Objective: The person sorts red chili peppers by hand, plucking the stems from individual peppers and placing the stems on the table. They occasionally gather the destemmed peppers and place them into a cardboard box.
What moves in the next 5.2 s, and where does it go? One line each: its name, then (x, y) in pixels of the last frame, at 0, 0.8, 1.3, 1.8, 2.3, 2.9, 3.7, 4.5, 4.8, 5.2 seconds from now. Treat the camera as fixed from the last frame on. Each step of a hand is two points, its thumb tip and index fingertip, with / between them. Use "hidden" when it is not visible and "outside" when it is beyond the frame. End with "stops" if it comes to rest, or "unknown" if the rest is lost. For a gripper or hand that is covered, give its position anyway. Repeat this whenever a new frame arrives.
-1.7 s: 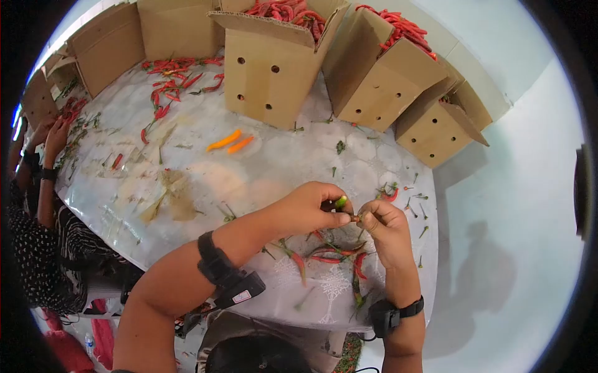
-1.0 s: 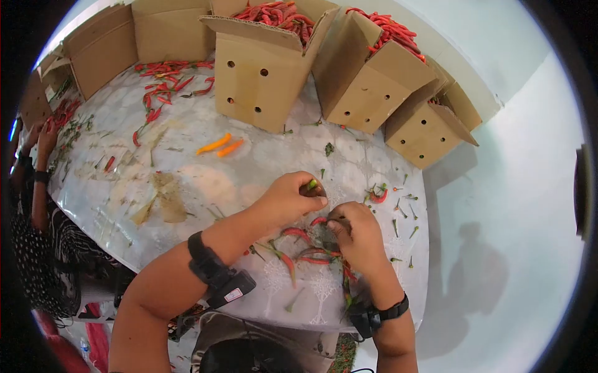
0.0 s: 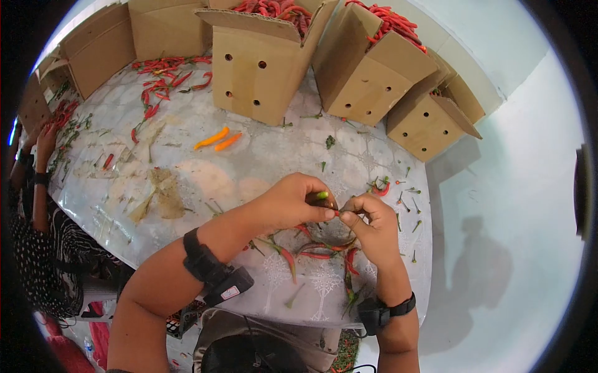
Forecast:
handful of destemmed chilies: (320, 199) (314, 185) (321, 195) (321, 198) (325, 202) (315, 187) (319, 190) (322, 198) (326, 202) (315, 193)
slender brownish-red chili: (318, 245) (317, 245) (335, 222) (337, 214) (346, 217) (328, 184) hidden hidden hidden hidden
arched red chili: (303, 228) (303, 228) (303, 228) (303, 228) (303, 228) (303, 228) (328, 213) (320, 225) (324, 228) (313, 199)
left hand: (331, 217)/(332, 210) (326, 192)/(324, 192) (335, 203)/(333, 204) (340, 217)/(340, 211) (342, 220)/(347, 215) (331, 185)/(329, 186) (341, 202)/(338, 197) (341, 212)/(341, 209) (342, 220)/(346, 214) (331, 185)/(329, 190)
right hand: (343, 217)/(348, 212) (336, 253)/(340, 241) (353, 216)/(356, 207) (349, 211)/(354, 209) (359, 206)/(350, 210) (346, 212)/(356, 200) (338, 208)/(334, 209) (350, 207)/(351, 209) (357, 205)/(350, 211) (360, 206)/(370, 199)

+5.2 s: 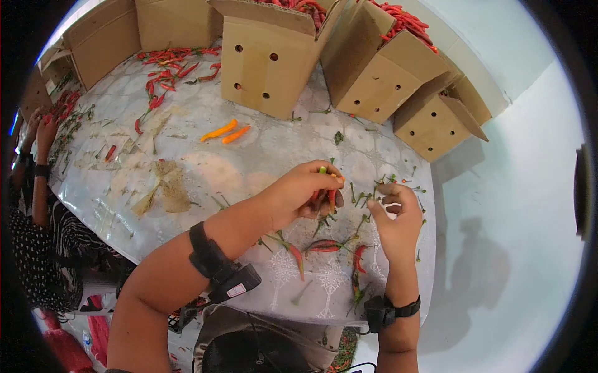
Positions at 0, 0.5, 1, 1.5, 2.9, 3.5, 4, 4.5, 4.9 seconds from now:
handful of destemmed chilies: (326, 189) (325, 187) (330, 195) (323, 195) (332, 201) (316, 193) (329, 189) (332, 194) (335, 198)
curved red chili: (358, 257) (358, 257) (358, 257) (358, 257) (358, 257) (358, 257) (352, 230) (341, 231) (342, 232)
dark red chili: (324, 243) (328, 239) (329, 222) (328, 207) hidden hidden hidden hidden hidden
thin red chili: (325, 249) (325, 249) (325, 249) (325, 249) (335, 231) (319, 194) hidden hidden hidden
left hand: (343, 182)/(340, 186) (345, 196)/(340, 195) (350, 215)/(344, 210) (343, 188)/(344, 196) (349, 225)/(349, 220) (336, 176)/(335, 180) (354, 207)/(342, 203) (350, 217)/(346, 210) (351, 222)/(349, 215)
right hand: (369, 204)/(379, 197) (343, 241)/(348, 230) (357, 216)/(364, 210) (379, 202)/(385, 193) (360, 213)/(355, 218) (377, 244)/(377, 228) (361, 225)/(365, 214) (356, 218)/(363, 210) (359, 219)/(362, 215)

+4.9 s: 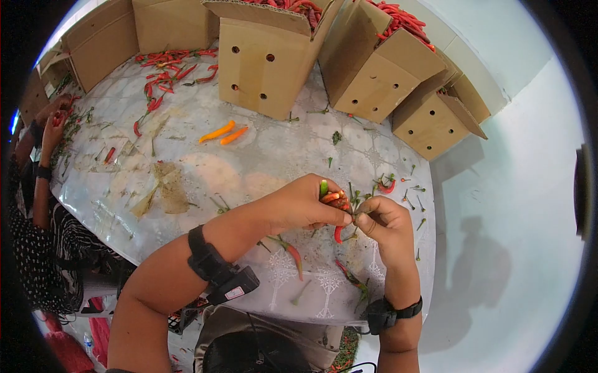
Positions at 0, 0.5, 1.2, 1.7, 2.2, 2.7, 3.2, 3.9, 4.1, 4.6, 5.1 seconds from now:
handful of destemmed chilies: (333, 198) (318, 193) (320, 188) (324, 187) (330, 198) (333, 202) (310, 179) (324, 179) (327, 183) (330, 189) (332, 190)
curved red chili: (338, 231) (334, 192) hidden hidden hidden hidden hidden hidden hidden hidden hidden
dark green and red chili: (348, 273) (348, 273) (334, 247) (313, 242) (325, 232) (324, 234) (312, 181) hidden hidden hidden hidden
orange-red chili with green top: (296, 256) (296, 256) (296, 256) (296, 256) (296, 256) (296, 256) (296, 256) (335, 210) (329, 215) (333, 223) (335, 221)
left hand: (349, 222)/(347, 214) (339, 183)/(337, 189) (343, 191)/(337, 190) (346, 205)/(334, 198) (348, 223)/(345, 213) (349, 230)/(348, 220) (326, 160)/(329, 171) (346, 195)/(340, 193) (353, 207)/(346, 199) (350, 216)/(345, 201) (352, 216)/(348, 204)
right hand: (357, 218)/(359, 215) (379, 201)/(387, 193) (343, 257)/(344, 240) (338, 254)/(341, 239) (356, 218)/(364, 212) (360, 217)/(364, 218) (335, 230)/(343, 215) (354, 208)/(359, 201) (357, 206)/(361, 204) (360, 206)/(357, 207) (377, 198)/(365, 198)

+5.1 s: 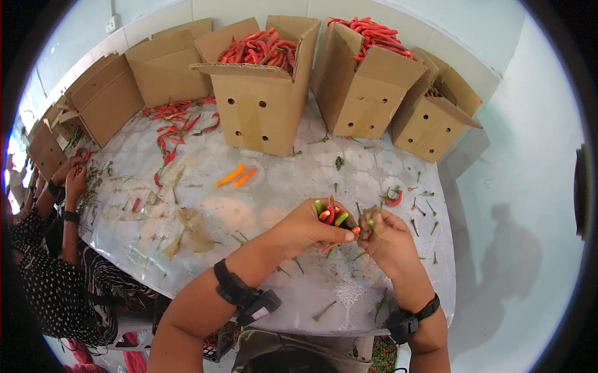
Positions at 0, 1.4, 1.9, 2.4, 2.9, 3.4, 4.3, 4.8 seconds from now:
handful of destemmed chilies: (333, 215) (313, 187) outside hidden hidden hidden hidden hidden
pile of red chilies with stems: (174, 124) (174, 124) (174, 124) (174, 124) (174, 124) (177, 111) (177, 146) (184, 190)
left hand: (353, 235)/(350, 224) (336, 187)/(332, 186) outside (306, 2)/outside (180, 101)/(157, 99) (185, 110)/(157, 101) (188, 134)/(180, 129) (198, 171)/(186, 159)
right hand: (376, 215)/(365, 217) (389, 210)/(396, 203) (390, 214)/(398, 205) (391, 213)/(400, 204) (392, 212)/(398, 202) (397, 212)/(405, 203) (387, 216)/(394, 209) (391, 214)/(397, 207)

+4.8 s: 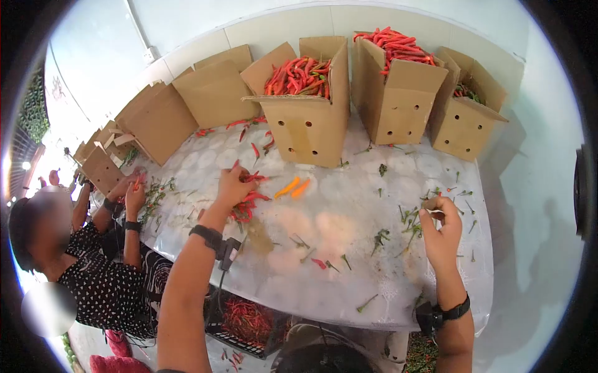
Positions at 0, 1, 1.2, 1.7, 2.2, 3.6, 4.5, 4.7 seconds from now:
yellow-orange chili: (288, 188) (395, 215) (397, 215) (390, 208) (339, 175) (308, 186) stops
pile of red chilies with stems: (245, 200) (382, 244) (375, 247) stops
red chili: hidden (263, 249) (263, 249) (287, 230) (310, 247) hidden hidden hidden
left hand: (257, 184)/(246, 174) (384, 240)/(374, 217) (341, 229)/(335, 209) (284, 245)/(276, 236) (298, 266)/(295, 248) (246, 244)/(237, 233) (257, 281)/(256, 269) (289, 269)/(285, 258)
right hand: (424, 213)/(429, 207) (426, 209)/(430, 201) (420, 218)/(422, 207) (402, 213)/(406, 205) (350, 173)/(349, 165) (379, 251)/(380, 237) (411, 219)/(413, 213) (405, 223)/(408, 216)

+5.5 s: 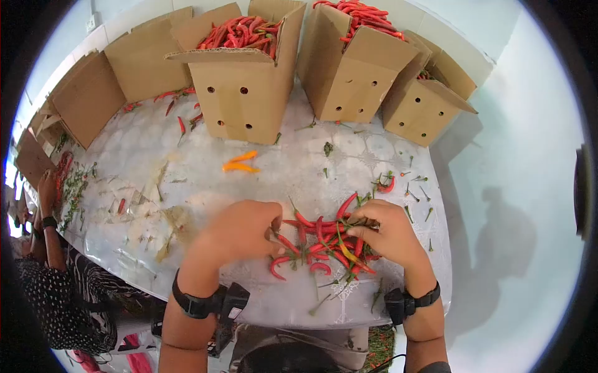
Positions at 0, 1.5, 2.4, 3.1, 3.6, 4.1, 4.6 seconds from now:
plump red chili: hidden (338, 232) (300, 199) (303, 198) (325, 221) (325, 222) (312, 206)
long red chili: hidden hidden hidden (335, 220) (320, 252) (315, 254) (316, 229)
left hand: (278, 247)/(270, 227) (337, 241)/(340, 228) (322, 206)/(316, 206) (317, 200)/(321, 207) (337, 230)/(339, 227) (337, 232)/(342, 236) (326, 213)/(332, 216)
right hand: (353, 230)/(357, 219) (351, 232)/(355, 227) (362, 254)/(370, 241) (352, 226)/(358, 216) (342, 228)/(351, 225) (346, 232)/(351, 233) (405, 242)/(396, 255)

